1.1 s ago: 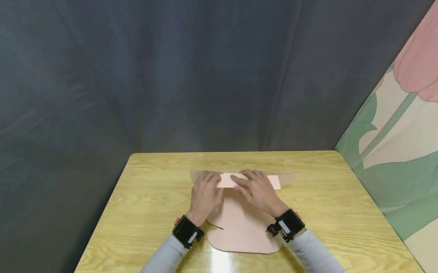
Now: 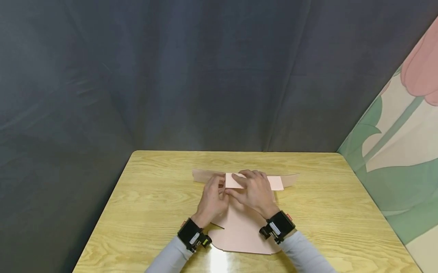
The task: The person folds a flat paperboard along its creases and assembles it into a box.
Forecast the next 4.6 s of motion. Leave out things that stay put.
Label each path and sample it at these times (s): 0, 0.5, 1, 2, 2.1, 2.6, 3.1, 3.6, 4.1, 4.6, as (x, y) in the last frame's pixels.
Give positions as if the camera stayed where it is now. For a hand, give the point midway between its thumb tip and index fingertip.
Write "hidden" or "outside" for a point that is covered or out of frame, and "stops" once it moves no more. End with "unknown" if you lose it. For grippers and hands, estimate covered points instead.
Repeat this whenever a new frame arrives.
left hand: (231, 188) (231, 186) (221, 187) (219, 188) (219, 188) (230, 185) (230, 186) (230, 188) (230, 188) (215, 173)

